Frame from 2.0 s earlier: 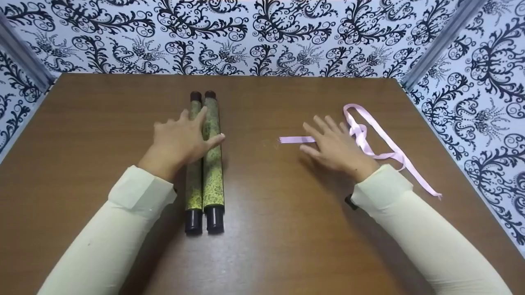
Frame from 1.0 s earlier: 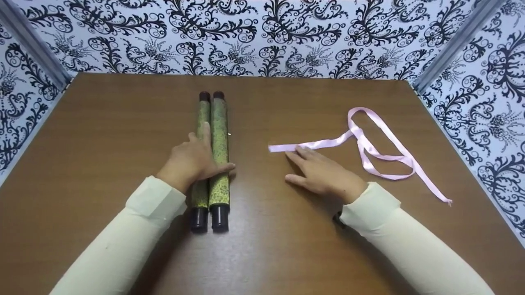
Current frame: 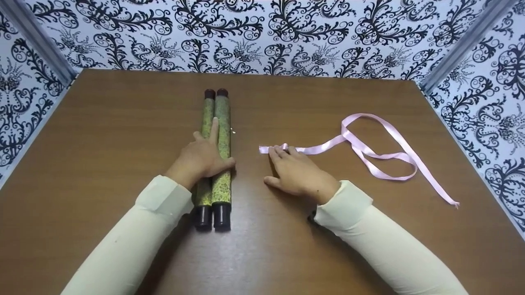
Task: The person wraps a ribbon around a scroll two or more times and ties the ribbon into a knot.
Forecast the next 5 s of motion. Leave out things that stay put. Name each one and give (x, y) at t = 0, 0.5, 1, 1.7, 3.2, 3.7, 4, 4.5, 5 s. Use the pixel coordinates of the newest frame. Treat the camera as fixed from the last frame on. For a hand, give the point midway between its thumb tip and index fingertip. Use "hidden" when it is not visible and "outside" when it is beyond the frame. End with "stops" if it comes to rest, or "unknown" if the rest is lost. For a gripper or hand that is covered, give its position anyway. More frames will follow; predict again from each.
green patterned scroll with dark ends: (219, 156) (235, 160) (266, 161) (276, 165) (273, 164) (272, 165) stops
pink satin ribbon: (362, 147) (362, 148) (365, 148) (365, 149) (363, 148) (361, 148) (363, 150) (367, 154) (356, 159)
left hand: (226, 141) (244, 145) (274, 149) (284, 152) (255, 155) (245, 162) (231, 172) (198, 175) (167, 175)
right hand: (269, 165) (285, 167) (293, 170) (293, 170) (266, 224) (271, 226) (271, 226) stops

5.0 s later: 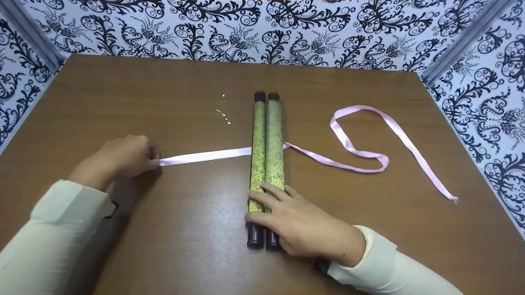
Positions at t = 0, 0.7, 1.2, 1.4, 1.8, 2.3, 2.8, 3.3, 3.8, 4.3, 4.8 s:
pink satin ribbon: (354, 152) (352, 157) (349, 156) (349, 156) (350, 155) (346, 160) (331, 178) (320, 171) (308, 162) (301, 160) (294, 159)
left hand: (159, 167) (151, 151) (226, 148) (245, 151) (249, 154) (235, 161) (207, 154) (179, 155) (158, 156) (150, 160) (180, 149)
right hand: (266, 224) (265, 226) (266, 227) (265, 228) (266, 230) (267, 234) (266, 234) (267, 234) (266, 236) (267, 241) (267, 222)

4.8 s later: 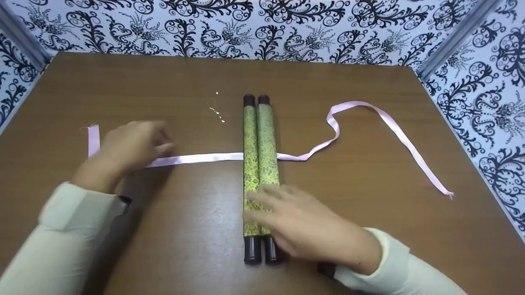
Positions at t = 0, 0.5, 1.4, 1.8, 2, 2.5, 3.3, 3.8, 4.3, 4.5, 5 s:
pink satin ribbon: (289, 157) (284, 156) (284, 154) (284, 150) (284, 149) (278, 151) (262, 158) (262, 160) (266, 162) (265, 162) (261, 164)
left hand: (172, 149) (235, 153) (228, 166) (233, 174) (238, 179) (256, 182) (274, 183) (279, 195) (260, 162) (256, 155) (252, 166)
right hand: (262, 223) (294, 164) (314, 162) (301, 156) (295, 150) (283, 137) (269, 149) (279, 149) (282, 149) (280, 157) (280, 180)

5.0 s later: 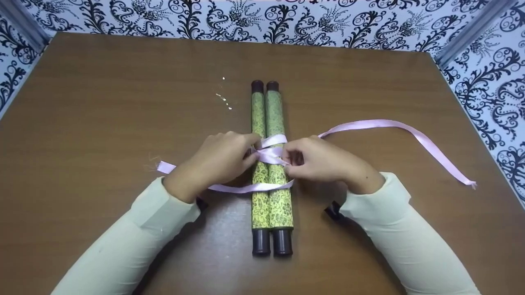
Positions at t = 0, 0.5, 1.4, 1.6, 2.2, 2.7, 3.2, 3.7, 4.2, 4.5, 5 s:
pink satin ribbon: (272, 154) (276, 156) (270, 146) (274, 147) (265, 146) (262, 144) (262, 145) (261, 145) (265, 145) (268, 146) (268, 141)
left hand: (261, 156) (258, 167) (230, 152) (226, 148) (183, 137) (150, 126) (172, 126) (251, 137) (262, 141) (267, 144) (261, 144)
right hand: (290, 171) (304, 152) (318, 135) (323, 132) (330, 124) (333, 122) (333, 124) (306, 134) (287, 144) (284, 134) (281, 126)

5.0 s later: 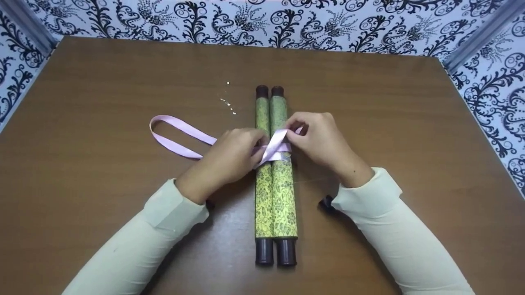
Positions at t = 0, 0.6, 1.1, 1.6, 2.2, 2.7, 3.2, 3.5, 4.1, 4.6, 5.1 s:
left hand: (266, 151) (278, 144) (273, 150) (275, 146) (274, 146) (276, 148) (273, 145) (266, 147) (265, 147) (247, 133) (210, 118)
right hand: (286, 133) (287, 131) (278, 141) (277, 151) (282, 162) (287, 153) (299, 145) (306, 134) (318, 124) (328, 125) (356, 128)

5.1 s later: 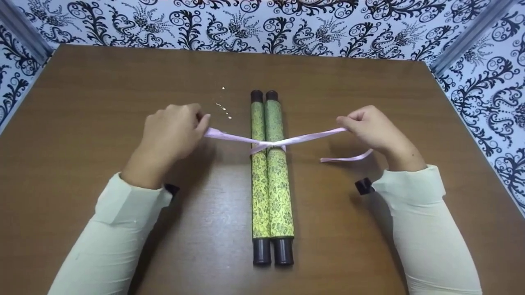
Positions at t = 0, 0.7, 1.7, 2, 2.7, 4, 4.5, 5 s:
left hand: (205, 122) (180, 125) (257, 142) (258, 142) (260, 154) (266, 134) (273, 136) (273, 135)
right hand: (347, 129) (372, 129) (291, 140) (287, 149) (309, 161) (309, 145) (308, 135) (309, 133)

